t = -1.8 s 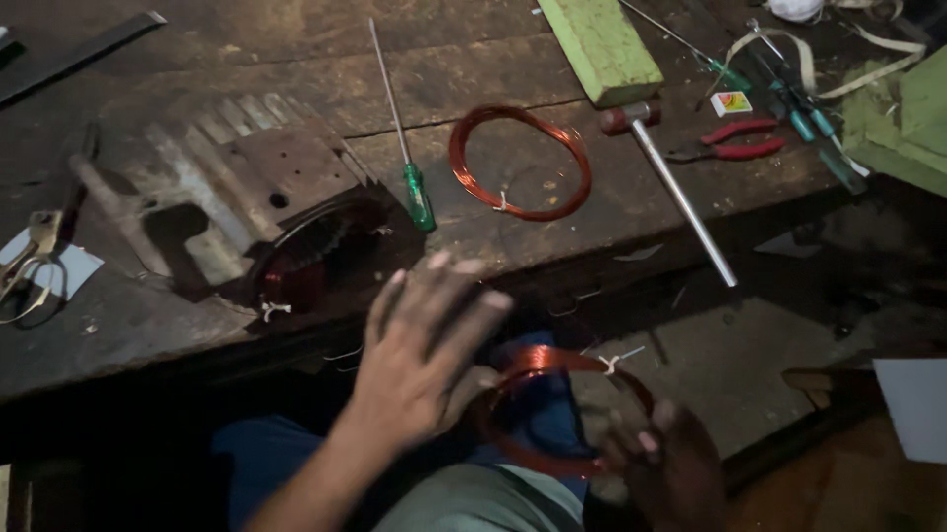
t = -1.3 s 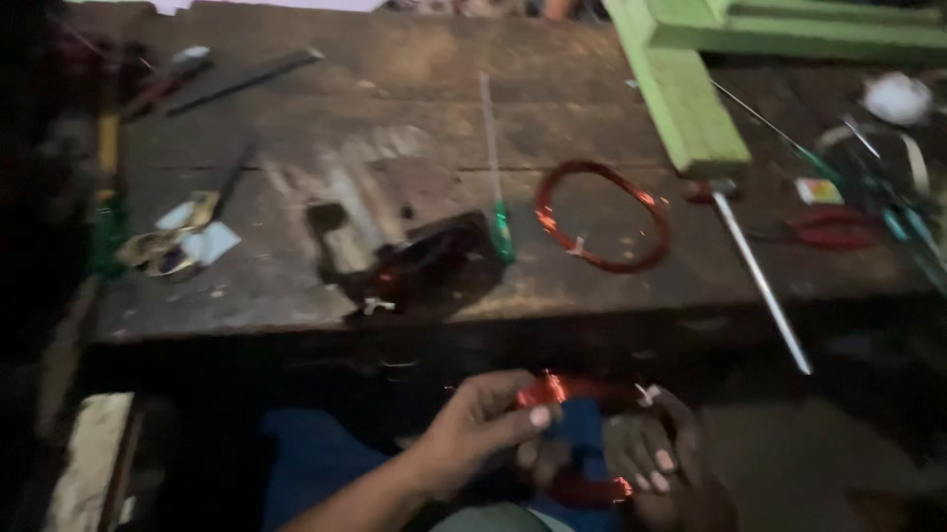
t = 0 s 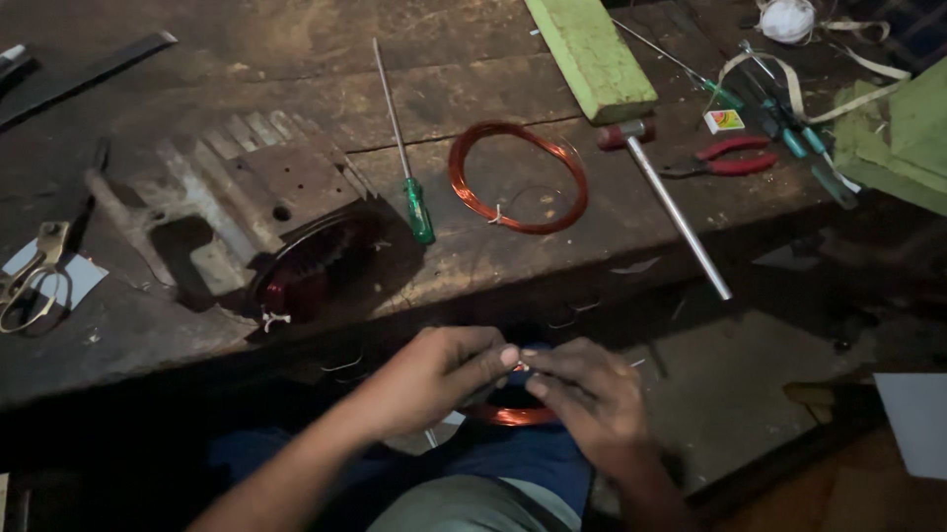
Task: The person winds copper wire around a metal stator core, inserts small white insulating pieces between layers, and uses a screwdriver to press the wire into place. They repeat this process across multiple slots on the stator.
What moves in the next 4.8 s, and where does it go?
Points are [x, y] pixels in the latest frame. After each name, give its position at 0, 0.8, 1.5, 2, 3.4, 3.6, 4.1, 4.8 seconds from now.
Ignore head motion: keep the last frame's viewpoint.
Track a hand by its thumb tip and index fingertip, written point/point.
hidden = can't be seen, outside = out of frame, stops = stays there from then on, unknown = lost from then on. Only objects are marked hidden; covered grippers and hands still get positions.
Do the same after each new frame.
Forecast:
copper wire coil: [511, 396] [576, 397] [428, 426] [402, 423] [438, 392] [418, 390] [410, 395] [427, 288]
left hand: [517, 351]/[503, 384] [512, 428]/[508, 412] [381, 442]/[415, 443] [320, 413]/[368, 422] [406, 402]/[426, 335] [407, 400]/[427, 329] [401, 401]/[412, 393] [119, 313]/[132, 306]
right hand: [537, 382]/[533, 358] [598, 406]/[605, 380] [472, 430]/[455, 361] [538, 392]/[542, 361] [445, 456]/[462, 336] [457, 425]/[453, 357] [412, 449]/[432, 356] [403, 336]/[423, 324]

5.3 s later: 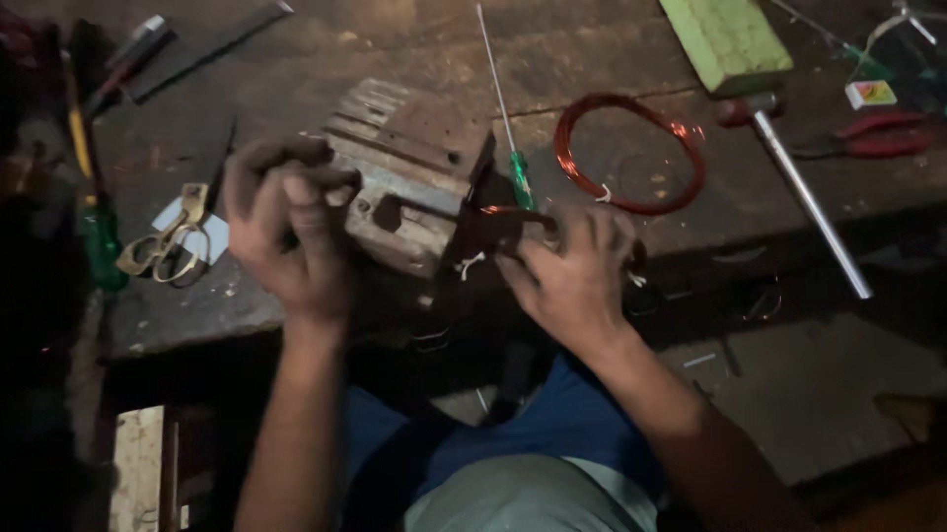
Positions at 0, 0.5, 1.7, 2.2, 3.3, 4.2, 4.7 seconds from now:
copper wire coil: [540, 229] [538, 201] [572, 211] [559, 226] [554, 218] [557, 216] [490, 203]
finned metal stator housing: [397, 177] [394, 177] [359, 193] [366, 197] [364, 197] [371, 198] [360, 200]
left hand: [287, 193]/[326, 186] [195, 151]/[310, 132] [316, 189]/[323, 147] [331, 206]/[342, 125] [326, 202]/[334, 166] [334, 219]/[351, 191] [312, 215]/[331, 188]
right hand: [504, 266]/[520, 245] [508, 240]/[527, 225] [495, 230]/[503, 223] [480, 257]/[492, 233] [484, 268]/[491, 244] [482, 265]/[493, 254] [497, 229]/[504, 227]

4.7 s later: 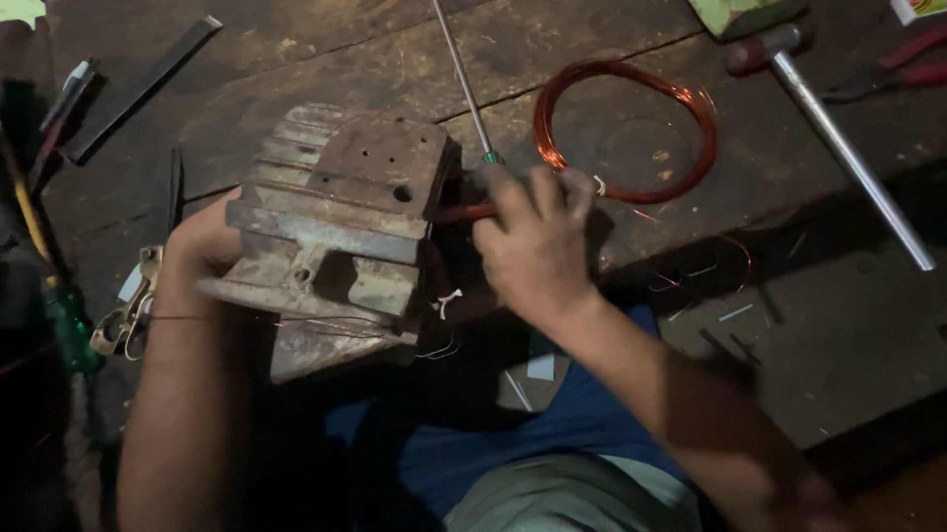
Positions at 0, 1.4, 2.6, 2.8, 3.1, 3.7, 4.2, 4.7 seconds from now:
copper wire coil: [471, 213] [467, 212] [441, 224] [437, 225] [429, 216] [438, 210] [365, 197] [258, 178]
finned metal stator housing: [340, 219] [324, 215] [312, 216] [318, 219] [307, 219] [312, 217] [340, 213] [355, 237]
left hand: [294, 242]/[310, 208] [276, 213]/[259, 144] [260, 212]/[245, 155] [262, 207]/[243, 143] [261, 219]/[251, 160] [259, 191]/[270, 161] [232, 212]/[209, 157] [222, 349]/[200, 319]
right hand: [482, 241]/[490, 237] [482, 263]/[475, 240] [485, 267]/[474, 247] [466, 266]/[466, 255] [470, 272]/[472, 259] [487, 248]/[478, 229] [490, 261]/[481, 242] [283, 404]/[240, 357]

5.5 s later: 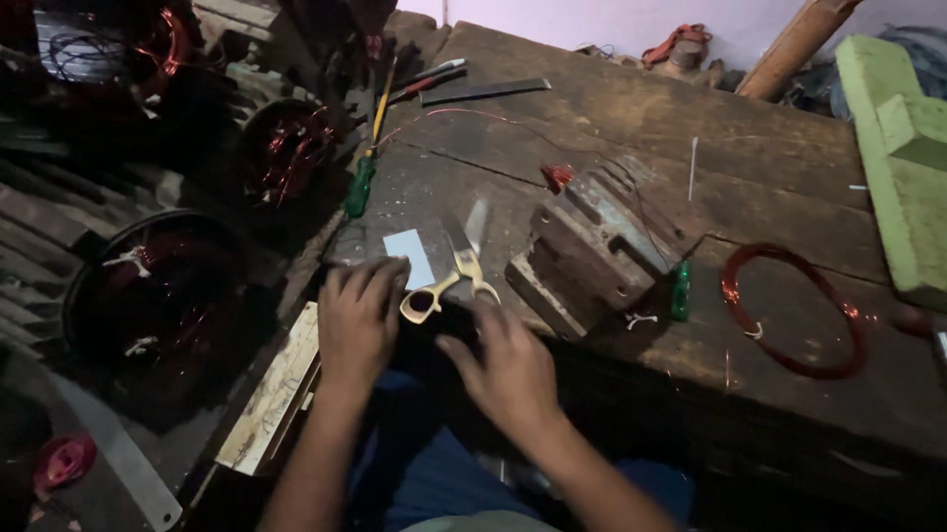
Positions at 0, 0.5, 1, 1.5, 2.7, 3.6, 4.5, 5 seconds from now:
copper wire coil: [556, 177] [556, 177] [556, 177] [556, 177] [556, 177] hidden [648, 278] [646, 274]
finned metal stator housing: [604, 244] [604, 244] [604, 244] [604, 244] [604, 244] [604, 244] [535, 235] [524, 235]
brass-handled scissors: [466, 266] [480, 391] [485, 407] [480, 415] [414, 185] stops
white insulating paper piece: [408, 259] [415, 277] [470, 302] [465, 310] [585, 420] [623, 392] hidden hidden
left hand: [406, 282]/[402, 259] [408, 298]/[369, 253] [454, 321]/[446, 299] [452, 305]/[458, 302] [553, 425]/[560, 398] [564, 370]/[572, 359] [521, 197]/[529, 161] [508, 192]/[519, 193]
right hand: [445, 340]/[471, 300] [472, 454]/[468, 440] [481, 463]/[478, 455] [475, 471]/[483, 466] [579, 435]/[578, 405] [632, 421]/[648, 398] [635, 326]/[644, 296] [639, 319]/[637, 315]

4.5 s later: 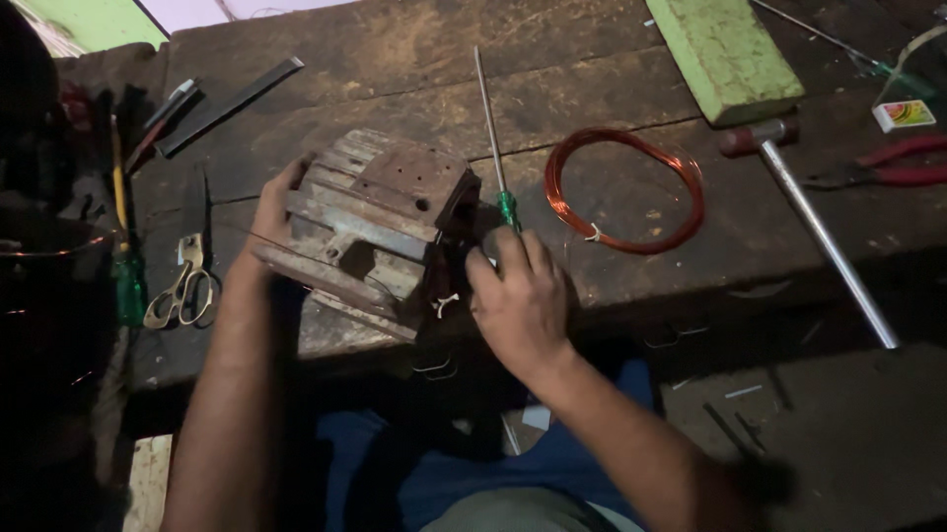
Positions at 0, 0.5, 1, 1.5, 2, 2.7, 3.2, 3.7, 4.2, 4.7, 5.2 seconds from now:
copper wire coil: [465, 236] [470, 228] [464, 221] [463, 230] [468, 226] [478, 223] [472, 226] [460, 233] [433, 300] stops
left hand: [330, 201]/[323, 156] [323, 197]/[337, 191] [325, 193]/[342, 197] [329, 195]/[341, 198] [325, 198]/[336, 192] [320, 192]/[330, 179] [321, 188]/[348, 179] [332, 201]/[327, 161] [303, 241]/[294, 190] [275, 222]/[269, 191] [186, 200]/[249, 193]
right hand: [484, 284]/[474, 254] [492, 270]/[487, 268] [489, 263]/[484, 249] [484, 267]/[485, 258] [492, 268]/[483, 250] [500, 268]/[488, 245] [501, 273]/[490, 249] [488, 264]/[475, 241] [477, 312]/[478, 288] [285, 432]/[307, 362] [437, 450]/[420, 418]

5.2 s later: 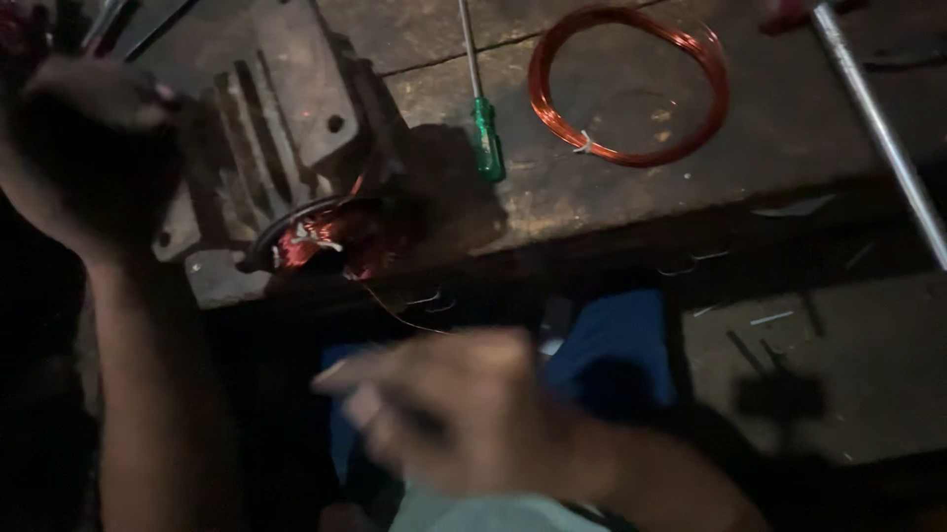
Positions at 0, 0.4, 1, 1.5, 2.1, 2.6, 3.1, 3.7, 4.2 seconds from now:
copper wire coil: [355, 236] [355, 236] [355, 236] [355, 236] [355, 236] [434, 170] [429, 173] [434, 173] [448, 169]
finned metal stator housing: [289, 148] [308, 146] [380, 132] [401, 124] [398, 123] [382, 119] [365, 119] [370, 120] [402, 122]
long green-handled screwdriver: [479, 100] [479, 100] [540, 96] [517, 105] stops
left hand: [51, 115]/[149, 106] [52, 111]/[204, 133] outside/[351, 8] [260, 90]/[258, 47] [330, 68]/[353, 49] [342, 100]/[354, 83] [324, 111]/[342, 97] [355, 112]/[369, 88] [329, 128]/[338, 95]
right hand: [369, 396]/[351, 361] [516, 186]/[512, 119] [558, 154]/[583, 93] [548, 179]/[548, 157] [493, 210]/[496, 184] [461, 217]/[461, 208] [436, 217]/[457, 191] [462, 227]/[474, 203] [475, 235]/[491, 210]

